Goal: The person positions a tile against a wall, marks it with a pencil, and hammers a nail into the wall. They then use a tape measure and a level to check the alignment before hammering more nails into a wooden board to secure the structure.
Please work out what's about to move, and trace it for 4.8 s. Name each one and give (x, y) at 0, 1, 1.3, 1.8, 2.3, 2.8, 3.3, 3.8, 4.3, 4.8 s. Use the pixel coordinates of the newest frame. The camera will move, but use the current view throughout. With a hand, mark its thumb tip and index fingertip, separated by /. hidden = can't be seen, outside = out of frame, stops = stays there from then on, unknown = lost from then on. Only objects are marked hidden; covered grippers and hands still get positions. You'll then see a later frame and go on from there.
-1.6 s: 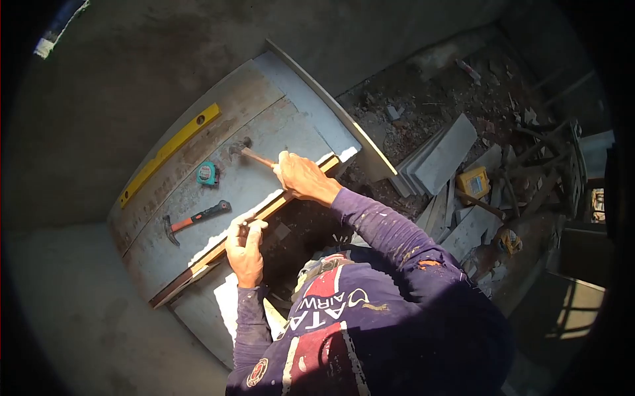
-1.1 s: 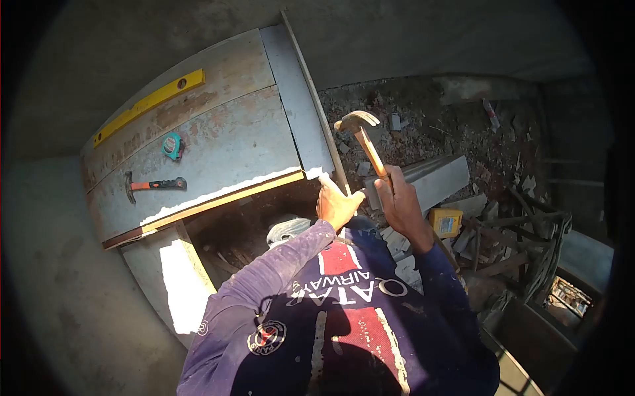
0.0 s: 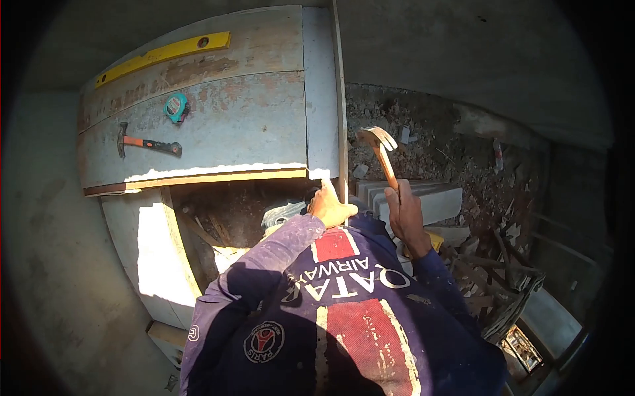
claw hammer with wooden handle: (385, 163) (405, 188) (415, 187) (393, 196) (394, 199) (411, 199) (384, 192) (390, 197) (414, 205) (376, 192)
small metal nail: hidden (352, 140) (355, 153) stops
left hand: (354, 209)/(324, 185) (346, 138)/(349, 137) (347, 154)/(347, 152) stops
right hand: (389, 189)/(394, 188) (399, 199)/(391, 210) (407, 203)/(399, 214) (388, 213)/(379, 220) (385, 217)/(374, 214) (393, 214)/(383, 209) (380, 211)/(372, 209) (377, 217)/(370, 212) (388, 219)/(397, 208) (374, 217)/(390, 203)

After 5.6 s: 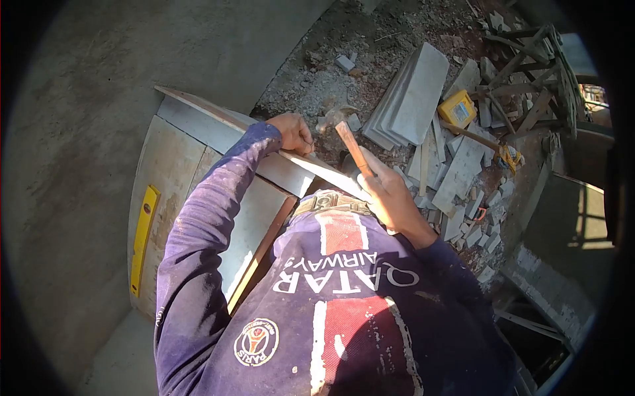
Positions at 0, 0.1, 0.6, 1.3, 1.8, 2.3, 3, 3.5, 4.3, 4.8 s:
claw hammer with wooden handle: (353, 148) (387, 118) (343, 156) (343, 157) (390, 121) (352, 155) (375, 128) (337, 159) (342, 163) (391, 134)
left hand: (306, 150)/(305, 149) (308, 150)/(307, 149) (308, 149)/(308, 146) (300, 152)/(304, 145) (297, 150)/(303, 145) (298, 152)/(302, 146) (294, 148)/(300, 143) (295, 149)/(297, 144) (288, 142)/(295, 141) (289, 164)/(287, 154)
right hand: (368, 174)/(367, 143) (381, 162)/(384, 134) (370, 173)/(372, 145) (361, 182)/(356, 149) (379, 161)/(382, 138) (366, 182)/(366, 154) (375, 169)/(376, 143) (361, 181)/(359, 149) (360, 180)/(353, 154) (392, 160)/(389, 156)

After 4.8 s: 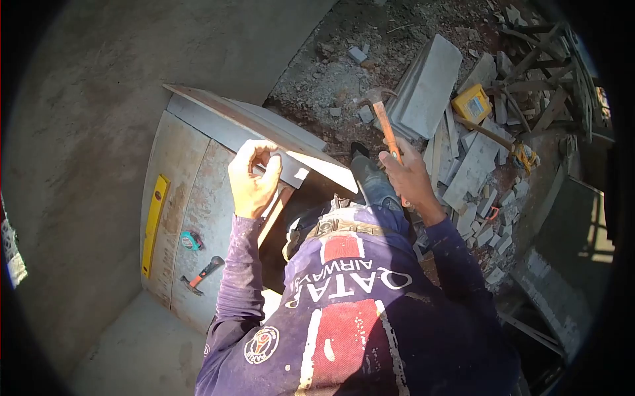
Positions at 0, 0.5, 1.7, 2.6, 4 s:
claw hammer with wooden handle: (386, 129) (360, 212) hidden hidden (319, 149)
left hand: (281, 158)/(279, 148) (372, 241)/(374, 230) (344, 270)/(344, 265) (334, 275)/(327, 273) (277, 179)/(290, 164)
right hand: (385, 155)/(385, 151) (341, 255)/(348, 245) (404, 217)/(402, 217) (420, 244)/(419, 244) (315, 214)/(317, 183)

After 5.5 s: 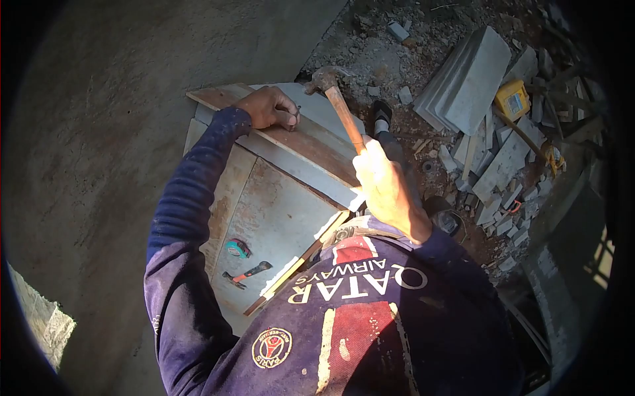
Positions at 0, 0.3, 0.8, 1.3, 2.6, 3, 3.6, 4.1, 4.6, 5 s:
claw hammer with wooden handle: (345, 119) (362, 106) (335, 130) (351, 107) (329, 143) (338, 137) (353, 115) (343, 129) (328, 144) (339, 127)
small metal nail: (298, 111) (297, 113) (296, 117) (298, 115) (294, 125) (295, 122) (294, 126) hidden hidden hidden
left hand: (293, 122)/(291, 123) (292, 123)/(291, 124) (290, 126)/(289, 126) (291, 125)/(289, 124) (285, 127)/(290, 126) (282, 126)/(289, 124) (279, 123)/(290, 120) (279, 123)/(291, 117) (280, 122)/(293, 115) (274, 94)/(276, 81)
right hand: (362, 163)/(362, 156) (366, 151)/(363, 148) (356, 161)/(359, 156) (362, 156)/(362, 143) (343, 175)/(347, 162) (352, 175)/(354, 167) (358, 161)/(362, 159) (351, 167)/(354, 169) (341, 177)/(345, 175) (349, 168)/(358, 177)

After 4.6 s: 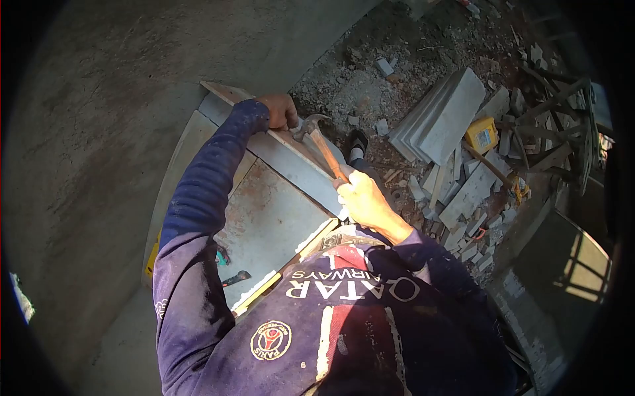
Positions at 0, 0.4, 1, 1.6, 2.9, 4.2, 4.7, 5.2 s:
claw hammer with wooden handle: (326, 153) (344, 136) (251, 236) (253, 251) (253, 251) (253, 251) (249, 246) (321, 263)
small metal nail: hidden hidden hidden hidden hidden (411, 287) (253, 301) (288, 223)
left hand: (282, 129)/(294, 125) (289, 98)/(294, 87) (248, 261)/(243, 257) (362, 285)/(363, 279) (337, 273)/(340, 263) (410, 296)/(410, 286) (255, 304)/(249, 300) (280, 226)/(282, 219)
right hand: (339, 182)/(340, 182) (352, 171)/(358, 180) (265, 262)/(274, 261) (378, 269)/(377, 265) (406, 229)/(400, 227) (412, 286)/(412, 283) (270, 280)/(272, 265) (344, 289)/(345, 282)

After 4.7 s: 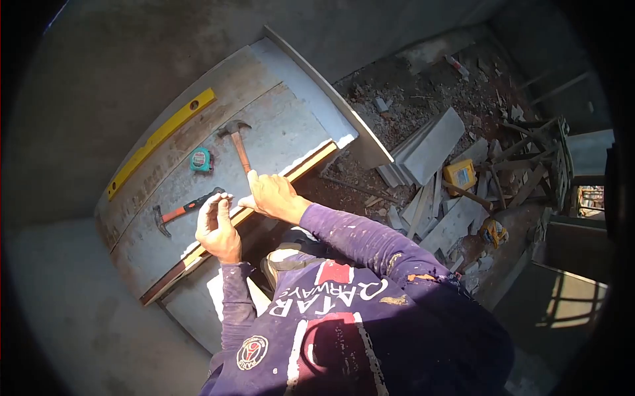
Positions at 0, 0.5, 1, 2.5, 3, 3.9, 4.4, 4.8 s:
claw hammer with wooden handle: (242, 154) (316, 166) (372, 180) (367, 153) (368, 149) (380, 149) (360, 155) (361, 156)
small metal nail: (225, 196) (301, 107) (338, 122) (342, 130) stops
left hand: (226, 200)/(222, 193) (293, 109)/(297, 101) (333, 123)/(335, 121) (330, 133)/(340, 129) (331, 134)/(341, 129) (326, 132)/(341, 129) stops
right hand: (247, 200)/(257, 182) (336, 202)/(336, 201) (369, 219)/(365, 215) (366, 186)/(372, 179) (365, 181)/(370, 180) (372, 182)/(377, 180) (362, 189)/(367, 185) (363, 187)/(368, 187)

